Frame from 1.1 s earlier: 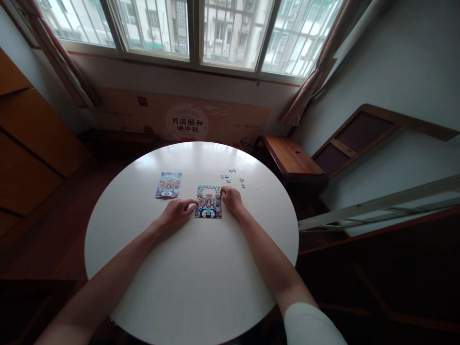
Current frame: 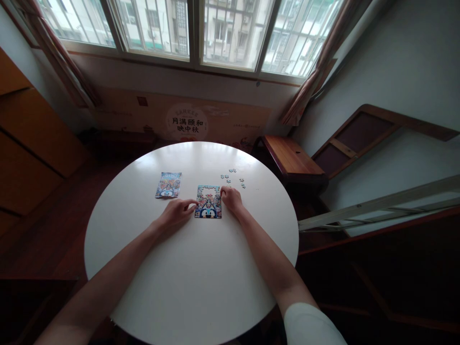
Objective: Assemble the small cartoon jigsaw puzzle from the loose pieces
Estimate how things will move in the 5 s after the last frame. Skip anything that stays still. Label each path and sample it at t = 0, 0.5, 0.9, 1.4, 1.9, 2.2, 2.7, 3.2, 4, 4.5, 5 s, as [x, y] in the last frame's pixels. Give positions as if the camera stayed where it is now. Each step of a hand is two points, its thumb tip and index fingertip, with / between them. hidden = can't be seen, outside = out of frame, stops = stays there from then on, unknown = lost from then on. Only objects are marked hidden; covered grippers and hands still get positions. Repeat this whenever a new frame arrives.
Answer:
right hand: [224, 192]/[220, 195] [224, 192]/[220, 196] [224, 192]/[220, 195] [224, 192]/[220, 196] [224, 192]/[220, 196] [224, 192]/[220, 196] [231, 186]/[224, 187] [253, 184]/[250, 180] [248, 185]/[245, 183] stops

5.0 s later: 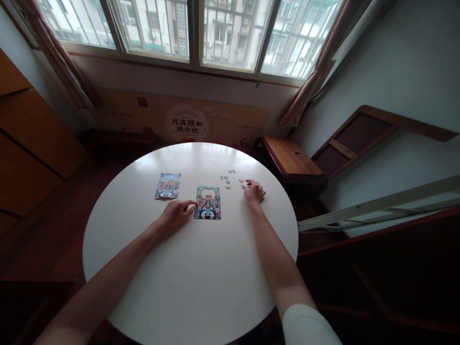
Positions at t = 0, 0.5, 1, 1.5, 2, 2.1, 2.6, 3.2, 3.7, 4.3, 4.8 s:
small jigsaw piece: [228, 187] [228, 187] [228, 187] [228, 187] [228, 187] [228, 187] [229, 187] [223, 184] [214, 192] stops
right hand: [250, 188]/[245, 182] [250, 188]/[244, 182] [248, 187]/[246, 175] [244, 187]/[240, 178] [235, 185]/[232, 181] [232, 187]/[230, 182] [229, 188]/[229, 187] [224, 184]/[221, 182] [214, 193]/[212, 192] [215, 191]/[212, 191] [218, 191]/[212, 188]

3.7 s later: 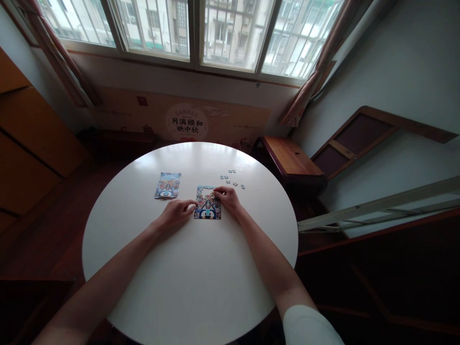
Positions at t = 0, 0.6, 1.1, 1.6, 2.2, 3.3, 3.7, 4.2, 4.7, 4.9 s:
small jigsaw piece: [214, 192] [214, 192] [215, 191] [215, 191] [203, 195] [204, 194] [204, 195] [205, 196] hidden hidden
right hand: [214, 192]/[213, 192] [216, 191]/[212, 191] [218, 191]/[212, 188] [218, 192]/[214, 192] [207, 201]/[200, 198] [208, 201]/[203, 194] [206, 201]/[201, 197] [207, 200]/[202, 197] [212, 195]/[206, 191] [214, 194]/[208, 191]

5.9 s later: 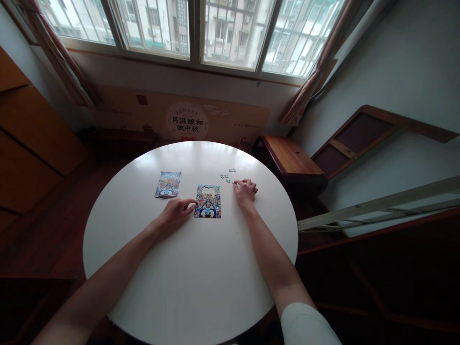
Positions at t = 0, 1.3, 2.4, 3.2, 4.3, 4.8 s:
small jigsaw piece: [235, 182] [232, 184] [212, 192] [211, 192] [212, 191] [208, 195]
right hand: [235, 184]/[234, 184] [233, 186]/[232, 185] [215, 193]/[211, 193] [214, 194]/[210, 194] [215, 194]/[211, 193] [209, 197]/[206, 196]

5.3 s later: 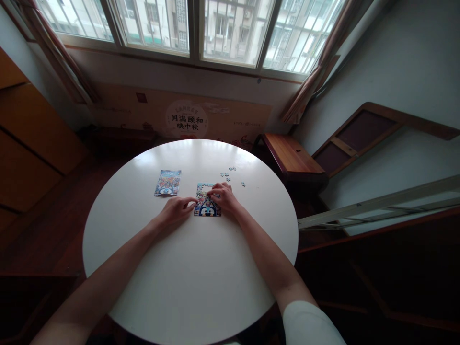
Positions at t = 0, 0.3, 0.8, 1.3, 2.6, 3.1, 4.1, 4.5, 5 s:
left hand: [194, 205]/[198, 202] [194, 204]/[198, 202] [195, 205]/[197, 201] [191, 200]/[193, 198] [200, 211]/[203, 194] stops
right hand: [210, 196]/[206, 194] [210, 196]/[206, 194] [214, 192]/[209, 186] [223, 186]/[218, 181] [219, 188]/[216, 184] [220, 188]/[216, 185] [229, 184]/[228, 179] [230, 185]/[231, 175] [228, 185]/[226, 178]

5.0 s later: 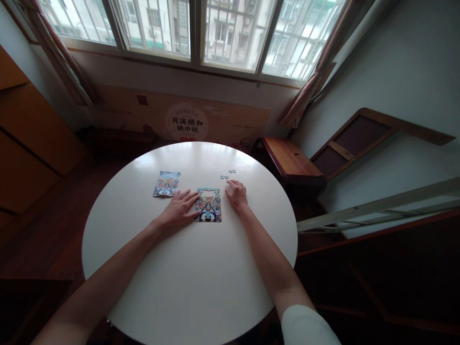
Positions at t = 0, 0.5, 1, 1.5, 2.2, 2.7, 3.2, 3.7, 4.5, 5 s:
small jigsaw piece: [242, 187] [242, 187] [242, 187] [242, 187] [242, 187] [242, 187] [240, 188] [240, 187] [203, 193] [203, 193]
right hand: [228, 188]/[226, 181] [228, 188]/[226, 181] [241, 178]/[242, 168] [240, 180]/[236, 168] [235, 176]/[229, 173] [242, 176]/[236, 168] [240, 189]/[244, 187] [239, 190]/[239, 186] [204, 193]/[202, 194] [204, 193]/[202, 194]

